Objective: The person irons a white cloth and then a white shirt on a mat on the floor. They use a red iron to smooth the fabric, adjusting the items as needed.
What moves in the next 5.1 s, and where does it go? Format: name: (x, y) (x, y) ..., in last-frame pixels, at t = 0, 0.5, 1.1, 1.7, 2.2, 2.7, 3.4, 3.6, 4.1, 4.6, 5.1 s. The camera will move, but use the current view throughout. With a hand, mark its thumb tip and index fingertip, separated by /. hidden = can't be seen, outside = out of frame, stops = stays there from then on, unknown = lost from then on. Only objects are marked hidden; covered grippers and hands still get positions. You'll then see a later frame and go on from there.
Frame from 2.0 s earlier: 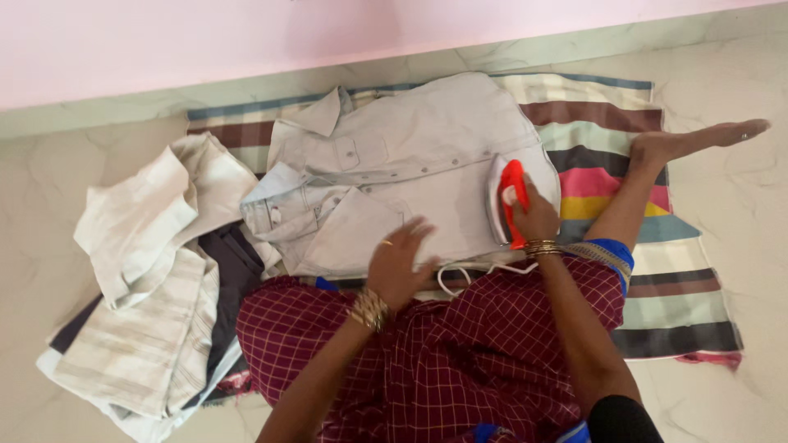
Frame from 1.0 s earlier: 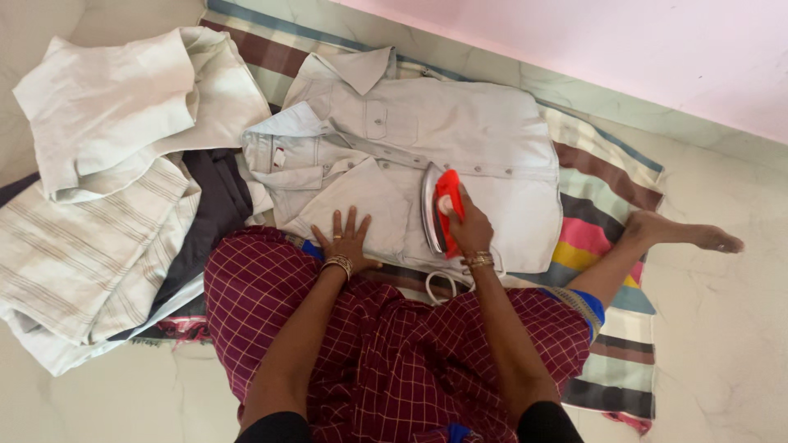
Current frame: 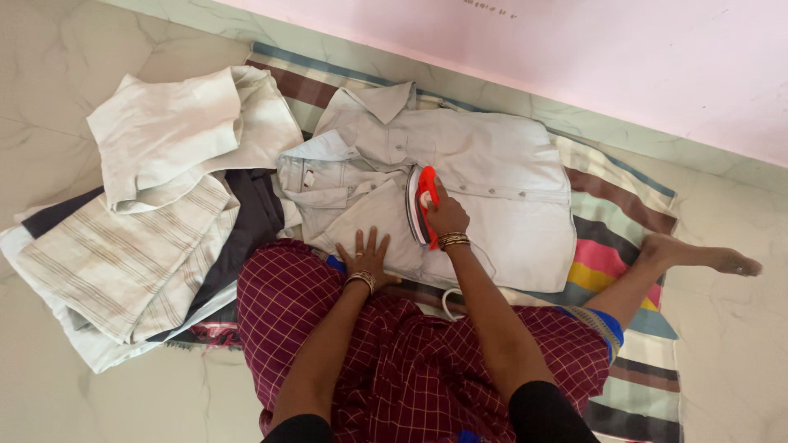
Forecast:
red iron: (424, 207) (516, 260) (514, 245) (429, 256) (393, 251) (397, 229) (533, 258) (537, 258) (557, 240) (473, 235) (562, 250)
left hand: (401, 281)/(387, 234) (401, 281)/(388, 235) (395, 277)/(384, 232) (378, 277)/(374, 239) (370, 266)/(365, 245) (373, 268)/(366, 251) (373, 266)/(368, 247) (372, 262)/(368, 244) (370, 266)/(364, 235) stops
right hand: (429, 203)/(437, 176) (522, 259)/(535, 235) (520, 245)/(534, 226) (442, 257)/(437, 230) (408, 254)/(395, 228) (404, 228)/(400, 198) (537, 250)/(559, 230) (536, 248)/(561, 231) (557, 230)/(579, 217) (473, 232)/(482, 209) (559, 239)/(576, 223)

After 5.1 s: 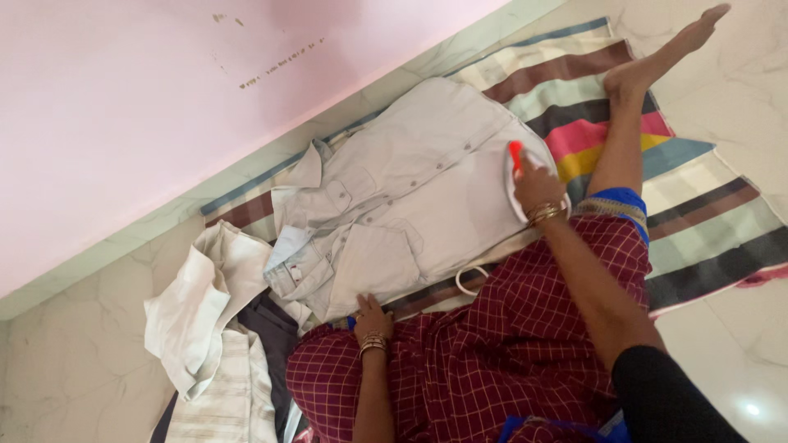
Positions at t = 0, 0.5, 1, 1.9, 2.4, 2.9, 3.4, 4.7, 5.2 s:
red iron: (527, 182) (455, 208) (421, 246) (434, 229) (469, 217) (510, 192) (430, 240) (417, 248) (496, 203)
right hand: (515, 175)/(519, 150) (455, 207)/(454, 186) (427, 239)/(419, 217) (436, 229)/(431, 206) (463, 217)/(463, 194) (508, 187)/(508, 161) (437, 240)/(426, 215) (421, 242)/(417, 217) (477, 198)/(478, 173)

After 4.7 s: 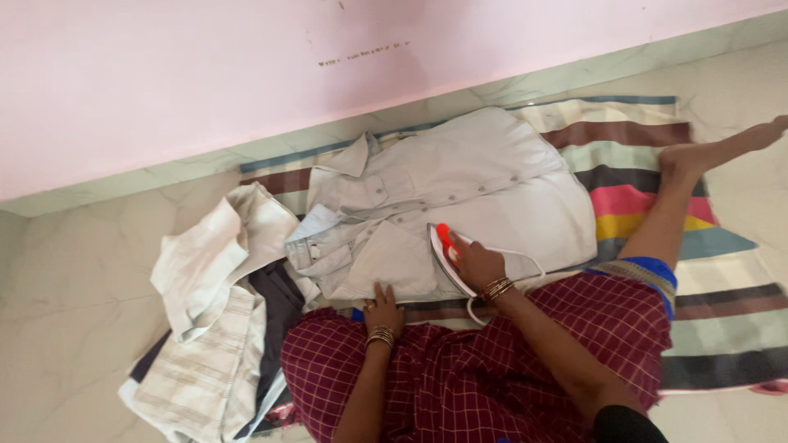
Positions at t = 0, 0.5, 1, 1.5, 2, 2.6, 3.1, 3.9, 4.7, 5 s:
red iron: (453, 257) (540, 233) (494, 247) (417, 268) (542, 232) (451, 267) (478, 246) (559, 224) (561, 191) (552, 190)
left hand: (403, 309)/(388, 284) (408, 310)/(393, 286) (406, 312)/(391, 286) (410, 311)/(395, 286) (416, 311)/(402, 286) (407, 277)/(397, 261) (426, 267)/(415, 249) stops
right hand: (458, 251)/(460, 228) (524, 224)/(529, 200) (498, 244)/(499, 218) (420, 265)/(417, 242) (537, 228)/(543, 203) (455, 250)/(456, 228) (484, 233)/(487, 202) (559, 199)/(584, 177) (560, 170)/(581, 151) (551, 168)/(572, 150)

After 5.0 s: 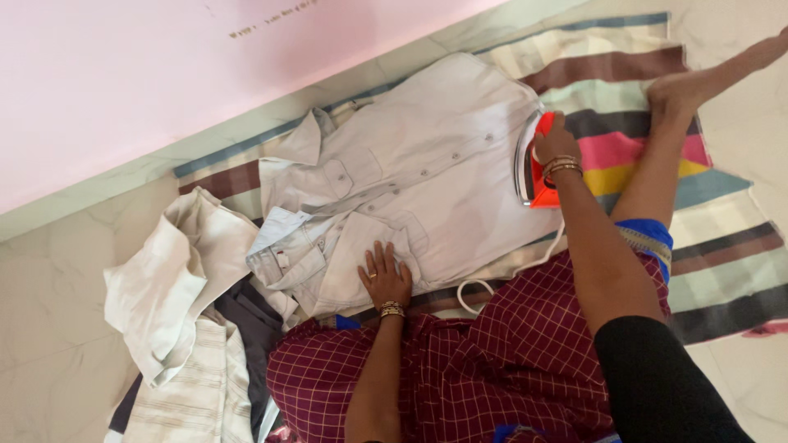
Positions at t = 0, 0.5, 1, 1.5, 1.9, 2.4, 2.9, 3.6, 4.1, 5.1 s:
red iron: (539, 160) (554, 199) (443, 236) (436, 240) (431, 240) (425, 232) (363, 187) (403, 128) (436, 100) (492, 109)
left hand: (402, 263)/(389, 243) (411, 265)/(397, 244) (398, 281)/(393, 262) (285, 242)/(260, 231) (296, 250)/(295, 249) (327, 233)/(309, 215) (336, 222)/(319, 205) (330, 226)/(314, 209) stops
right hand: (538, 135)/(561, 112) (541, 173)/(548, 171) (432, 233)/(432, 212) (426, 230)/(435, 210) (422, 231)/(431, 211) (414, 223)/(426, 203) (348, 176)/(363, 163) (399, 101)/(420, 109) (434, 71)/(455, 79) (483, 94)/(502, 91)

